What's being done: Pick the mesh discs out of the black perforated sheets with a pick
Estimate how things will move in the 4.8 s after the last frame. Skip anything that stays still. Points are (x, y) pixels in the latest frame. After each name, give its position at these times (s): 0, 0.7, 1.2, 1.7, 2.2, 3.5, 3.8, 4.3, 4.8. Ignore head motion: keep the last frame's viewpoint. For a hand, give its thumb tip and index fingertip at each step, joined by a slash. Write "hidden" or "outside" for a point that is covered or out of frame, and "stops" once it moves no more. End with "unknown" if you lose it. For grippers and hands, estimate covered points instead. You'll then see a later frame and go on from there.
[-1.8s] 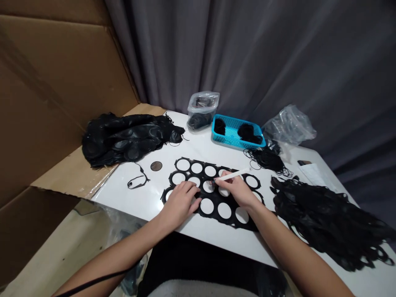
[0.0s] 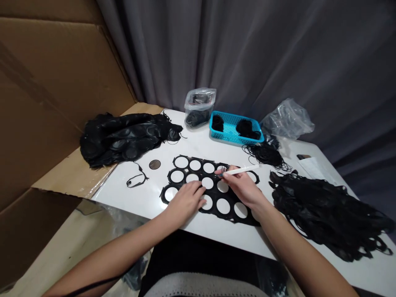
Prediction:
white pick tool: (240, 170) (222, 191) (248, 171) (241, 188) (252, 166) (254, 206) (269, 167) (308, 176) (287, 185)
bunch of thin black rings: (221, 172) (209, 183) (234, 172) (224, 184) (246, 163) (240, 186) (262, 164) (278, 175) (265, 184)
left hand: (205, 197)/(207, 191) (205, 207)/(207, 193) (209, 204)/(210, 194) (218, 209)/(222, 193) (216, 208)/(222, 194) (231, 211)/(238, 195) (230, 209)/(237, 196) (235, 204)/(238, 194) (243, 208)/(251, 196)
right hand: (222, 175)/(229, 179) (209, 192)/(210, 197) (235, 172)/(240, 177) (227, 188)/(233, 194) (248, 168)/(247, 171) (243, 198)/(241, 201) (264, 167)/(263, 171) (284, 172)/(292, 180) (264, 186)/(272, 192)

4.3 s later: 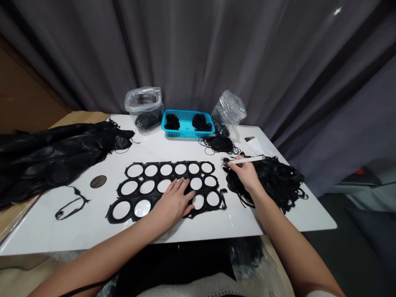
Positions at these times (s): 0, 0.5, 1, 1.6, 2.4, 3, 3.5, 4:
white pick tool: (246, 160) (232, 172) (247, 175) (255, 186) (241, 190) (220, 205) (213, 220) (229, 165)
bunch of thin black rings: (226, 164) (216, 176) (226, 172) (232, 187) (222, 194) (206, 204) (200, 204) (223, 165)
left hand: (194, 203)/(195, 193) (202, 204)/(208, 190) (209, 204)/(215, 185) (204, 225)/(212, 210) (200, 231)/(206, 212) (192, 235)/(198, 216) (191, 237)/(199, 217) (186, 246)/(194, 220)
right hand: (229, 161)/(237, 166) (215, 178)/(223, 181) (232, 169)/(238, 170) (237, 183)/(244, 186) (221, 195)/(227, 201) (203, 210)/(205, 215) (207, 210)/(202, 211) (223, 168)/(224, 172)

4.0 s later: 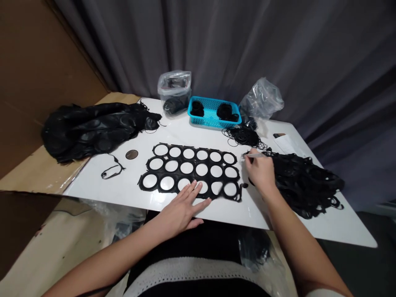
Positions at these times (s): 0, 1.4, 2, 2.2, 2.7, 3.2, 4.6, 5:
white pick tool: (254, 156) (215, 213) (213, 168) (203, 184) (200, 194) (212, 156) (188, 171) (181, 186)
bunch of thin black rings: (247, 155) (200, 191) (198, 173) (187, 189) (185, 190) (205, 153) (172, 179) (168, 190)
left hand: (201, 222)/(211, 201) (192, 219)/(201, 200) (185, 218)/(188, 198) (182, 219)/(184, 200) (183, 219)/(185, 201) (183, 220)/(184, 201) (164, 199)/(167, 194) (164, 213)/(166, 200)
right hand: (246, 158)/(247, 162) (204, 203)/(203, 206) (198, 176)/(206, 179) (188, 191)/(195, 196) (186, 197)/(192, 202) (209, 157)/(208, 161) (169, 181)/(181, 182) (167, 195)/(172, 198)

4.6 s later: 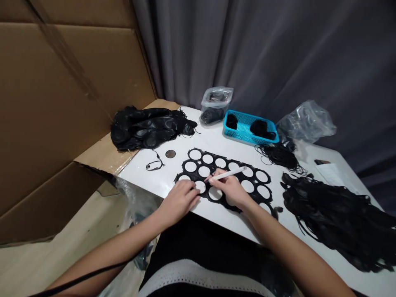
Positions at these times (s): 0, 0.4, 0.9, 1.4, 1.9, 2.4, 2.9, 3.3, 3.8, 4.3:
white pick tool: (227, 174) (216, 187) (211, 205) (211, 168) (198, 182) (198, 182) (231, 151) (264, 140) (298, 117) (296, 128)
bunch of thin black rings: (210, 178) (202, 188) (199, 186) (197, 172) (185, 184) (189, 170) (215, 165) (236, 154) (262, 119) (254, 126)
left hand: (199, 195)/(201, 191) (196, 208)/(199, 197) (194, 205)/(198, 197) (184, 203)/(188, 193) (182, 202)/(185, 192) (181, 201)/(186, 192) (195, 177)/(198, 159) (236, 163)/(249, 136) (257, 109)/(258, 95) (246, 116)/(255, 107)
right hand: (209, 179)/(218, 183) (202, 192)/(206, 197) (205, 192)/(202, 197) (198, 172)/(205, 176) (186, 187)/(191, 192) (194, 175)/(192, 180) (214, 162)/(224, 162) (239, 152)/(252, 155) (275, 123)/(283, 132) (262, 135)/(272, 142)

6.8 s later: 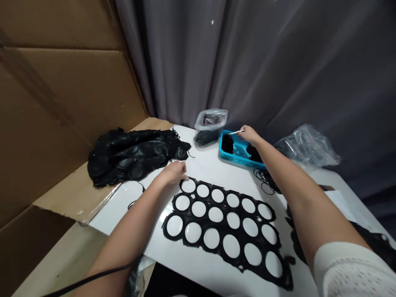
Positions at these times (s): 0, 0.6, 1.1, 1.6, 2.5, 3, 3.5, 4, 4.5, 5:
white pick tool: (236, 132) (264, 167) (223, 195) (213, 200) (236, 197) (234, 188) (256, 201) (254, 206) (262, 185) (274, 204)
bunch of thin black rings: hidden hidden hidden hidden (219, 195) (227, 184) (236, 199) (236, 199) (252, 183) (254, 199)
left hand: (189, 176)/(187, 172) (194, 181)/(196, 179) (205, 217)/(206, 202) (204, 218)/(205, 202) (215, 223)/(217, 205) (215, 224)/(217, 206) (231, 226)/(235, 208) (231, 228)/(234, 209) (228, 227)/(234, 210) (243, 224)/(248, 209)
right hand: (236, 135)/(239, 132) (246, 161)/(236, 171) (207, 196)/(207, 198) (205, 201)/(205, 204) (222, 199)/(221, 202) (234, 187)/(230, 187) (239, 203)/(239, 207) (238, 204)/(240, 209) (259, 185)/(254, 184) (257, 203)/(254, 204)

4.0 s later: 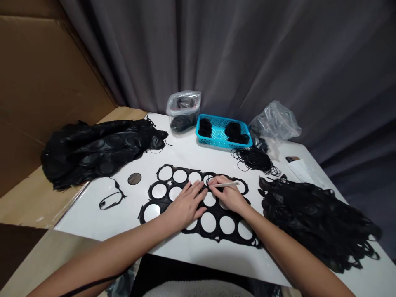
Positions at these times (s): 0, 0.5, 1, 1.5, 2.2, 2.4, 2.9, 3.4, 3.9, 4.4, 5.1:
white pick tool: (225, 185) (233, 164) (243, 180) (254, 174) (245, 180) (242, 182) (243, 181) (272, 168) (263, 177) (256, 183) (288, 164)
bunch of thin black rings: (209, 181) (224, 164) (226, 178) (228, 180) (232, 177) (228, 179) (228, 179) (260, 166) (242, 179) (239, 180) (258, 170)
left hand: (206, 208)/(209, 191) (204, 207)/(208, 191) (218, 202)/(221, 188) (228, 180)/(231, 162) (217, 203)/(222, 189) (217, 202)/(221, 188) (217, 202)/(222, 189) (215, 202)/(219, 189) (229, 202)/(234, 189) (229, 201)/(235, 189) (229, 195)/(232, 185)
right hand: (211, 185)/(213, 190) (230, 165)/(226, 165) (228, 181)/(226, 183) (236, 179)/(241, 183) (228, 184)/(231, 187) (227, 185)/(230, 188) (227, 185)/(229, 188) (258, 164)/(258, 169) (245, 179)/(247, 182) (239, 183)/(240, 186) (263, 162)/(270, 168)

